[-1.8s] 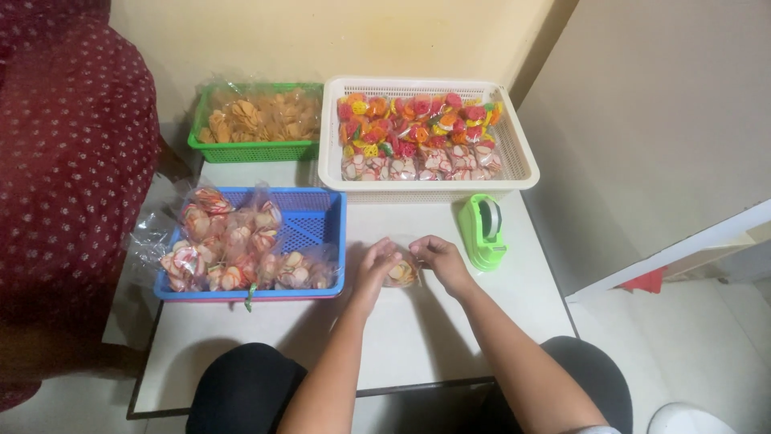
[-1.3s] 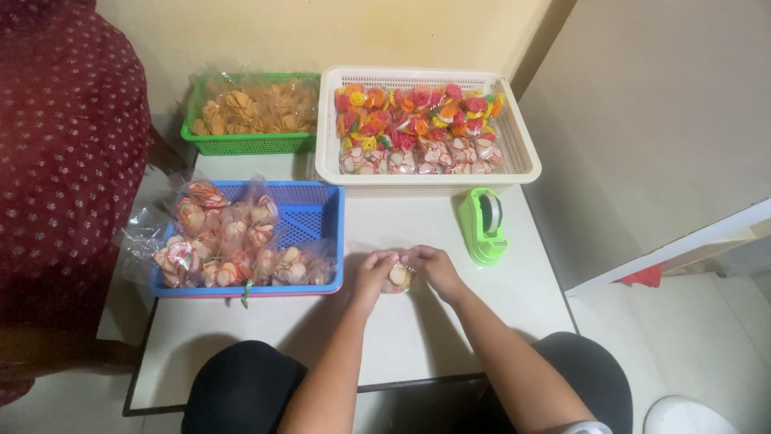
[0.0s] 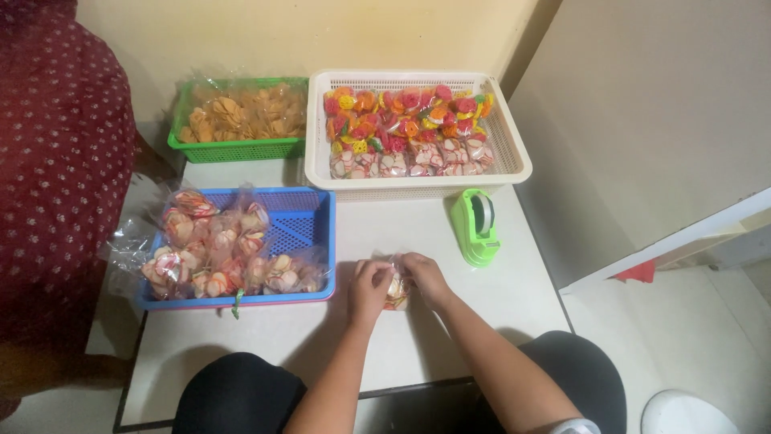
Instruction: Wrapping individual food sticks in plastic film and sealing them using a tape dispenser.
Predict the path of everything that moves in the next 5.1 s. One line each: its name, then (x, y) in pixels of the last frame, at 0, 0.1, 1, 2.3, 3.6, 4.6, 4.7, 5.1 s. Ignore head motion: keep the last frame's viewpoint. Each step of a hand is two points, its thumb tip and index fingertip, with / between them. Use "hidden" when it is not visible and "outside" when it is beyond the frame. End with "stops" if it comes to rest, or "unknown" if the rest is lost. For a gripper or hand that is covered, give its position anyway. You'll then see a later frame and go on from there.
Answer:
left hand: (394, 274)/(389, 269) (394, 274)/(382, 260) (392, 262)/(388, 257) (398, 263)/(386, 251) (382, 267)/(376, 266) (380, 271)/(383, 266) (382, 272)/(385, 268) (400, 277)/(390, 266)
right hand: (399, 261)/(399, 269) (397, 265)/(396, 271) (400, 273)/(394, 259) (398, 267)/(402, 253) (401, 271)/(398, 262) stops

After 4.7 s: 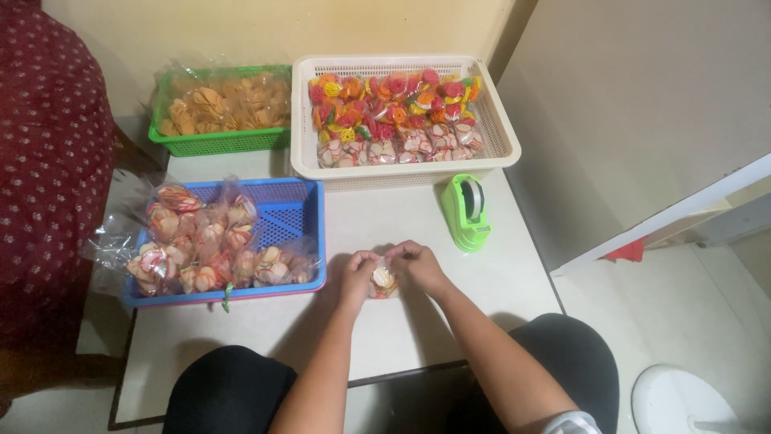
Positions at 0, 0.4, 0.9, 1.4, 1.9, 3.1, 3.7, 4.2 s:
left hand: (373, 262)/(376, 258) (392, 267)/(381, 256) (380, 266)/(376, 260) (379, 271)/(377, 257) (367, 270)/(366, 260) (376, 264)/(367, 263) stops
right hand: (393, 262)/(388, 255) (395, 260)/(388, 253) (388, 273)/(381, 262) (384, 274)/(380, 262) (383, 274)/(381, 262) (477, 218)/(485, 212) (483, 227)/(488, 226) (483, 237)/(483, 235)

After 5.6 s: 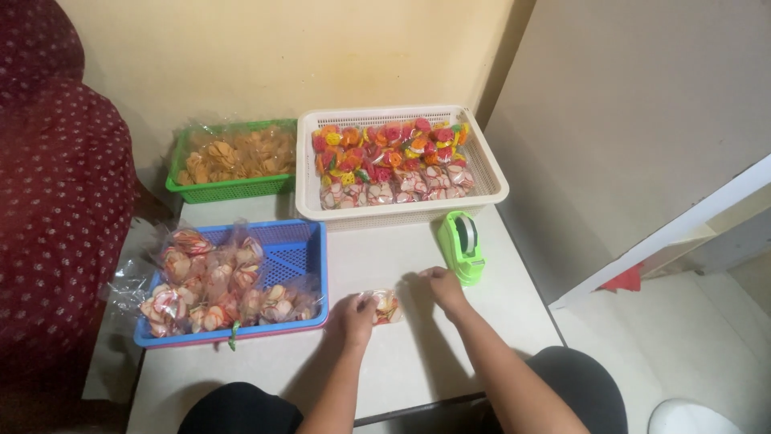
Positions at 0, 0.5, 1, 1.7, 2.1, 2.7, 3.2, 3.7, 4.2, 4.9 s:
left hand: (377, 300)/(368, 301) (375, 296)/(364, 295) (376, 294)/(364, 291) (377, 296)/(364, 295) (384, 297)/(368, 294) (380, 280)/(374, 279) (379, 288)/(366, 282) (380, 283)/(364, 279) (373, 284)/(365, 284) (388, 298)/(371, 288)
right hand: (422, 279)/(420, 278) (384, 297)/(397, 268) (388, 295)/(405, 272) (383, 296)/(392, 288) (388, 291)/(399, 284) (378, 302)/(386, 283) (388, 286)/(385, 282) (392, 281)/(388, 282) (385, 288)/(389, 277) (391, 297)/(394, 283)

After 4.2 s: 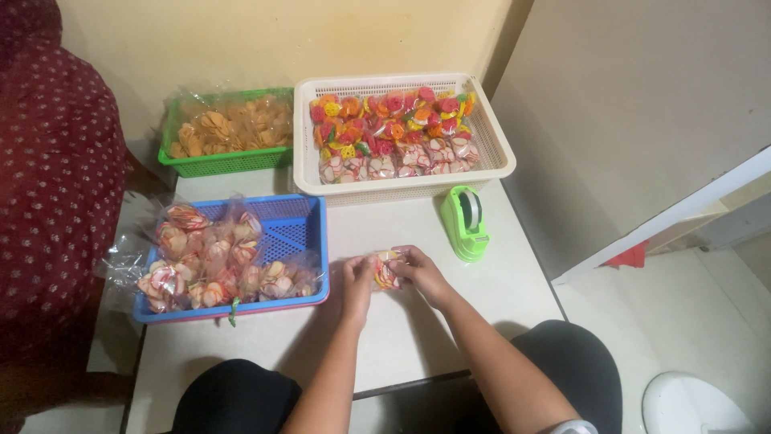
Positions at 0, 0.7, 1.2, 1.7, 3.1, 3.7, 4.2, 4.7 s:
clear bag of red-edged white crackers: (387, 270) (389, 275) (388, 271) (388, 273) (382, 277) (385, 261) (395, 164) (396, 174)
left hand: (375, 258)/(366, 258) (390, 272)/(372, 262) (381, 264)/(362, 258) (367, 256)/(368, 256) (387, 290)/(370, 275) (376, 264)/(361, 256) (382, 163)/(368, 154) (372, 170)/(363, 163)
right hand: (387, 263)/(391, 252) (393, 271)/(396, 257) (397, 257)/(396, 259) (403, 250)/(399, 261) (393, 289)/(397, 268) (387, 269)/(392, 249) (406, 174)/(413, 152) (420, 171)/(421, 156)

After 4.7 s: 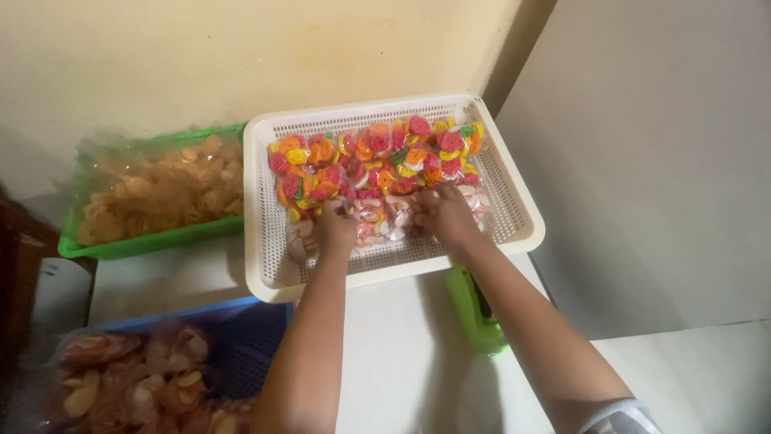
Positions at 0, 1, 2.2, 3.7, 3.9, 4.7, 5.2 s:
clear bag of red-edged white crackers: (383, 219) (368, 206) stops
clear bag of red-edged white crackers: (178, 347) (178, 347) (170, 323) (179, 318) (188, 313) (370, 358) (372, 369)
left hand: (353, 215)/(342, 205) (324, 230)/(323, 209) (225, 346)/(228, 337) (143, 302)/(147, 297) (158, 293)/(164, 282) (346, 323)/(347, 313) (355, 335)/(358, 329)
right hand: (414, 225)/(414, 203) (403, 228)/(391, 210) (242, 349)/(245, 338) (196, 283)/(200, 277) (212, 278)/(204, 272) (384, 304)/(381, 300) (394, 322)/(391, 310)

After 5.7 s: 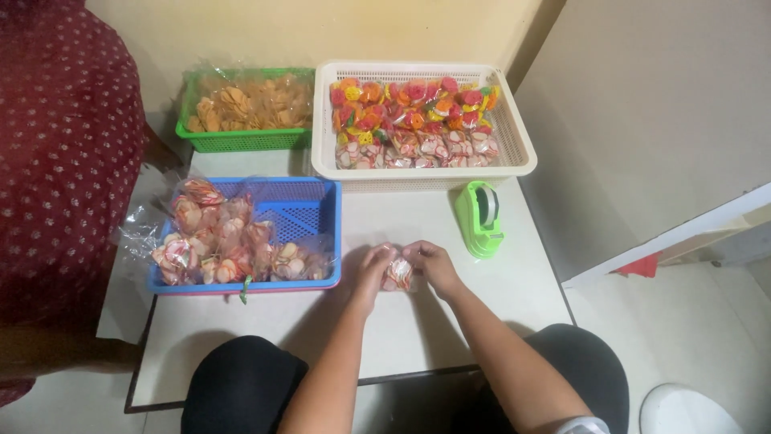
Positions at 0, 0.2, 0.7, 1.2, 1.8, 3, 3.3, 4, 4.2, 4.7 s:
clear bag of red-edged white crackers: (399, 271) (398, 281) (399, 286) (398, 288) (406, 290) (406, 291) (404, 293) (403, 290) (400, 288) (401, 284)
left hand: (393, 250)/(390, 249) (391, 257)/(389, 257) (389, 260)/(390, 262) (391, 263)/(385, 260) (399, 275)/(396, 269) (402, 277)/(389, 261) (404, 278)/(395, 276) (400, 264)/(395, 261) (396, 263)/(393, 260) (405, 262)/(402, 258)
right hand: (400, 253)/(400, 253) (397, 262)/(398, 259) (402, 265)/(400, 265) (400, 268)/(396, 270) (403, 265)/(401, 267) (403, 268)/(398, 266) (399, 267)/(394, 263) (409, 274)/(408, 255) stops

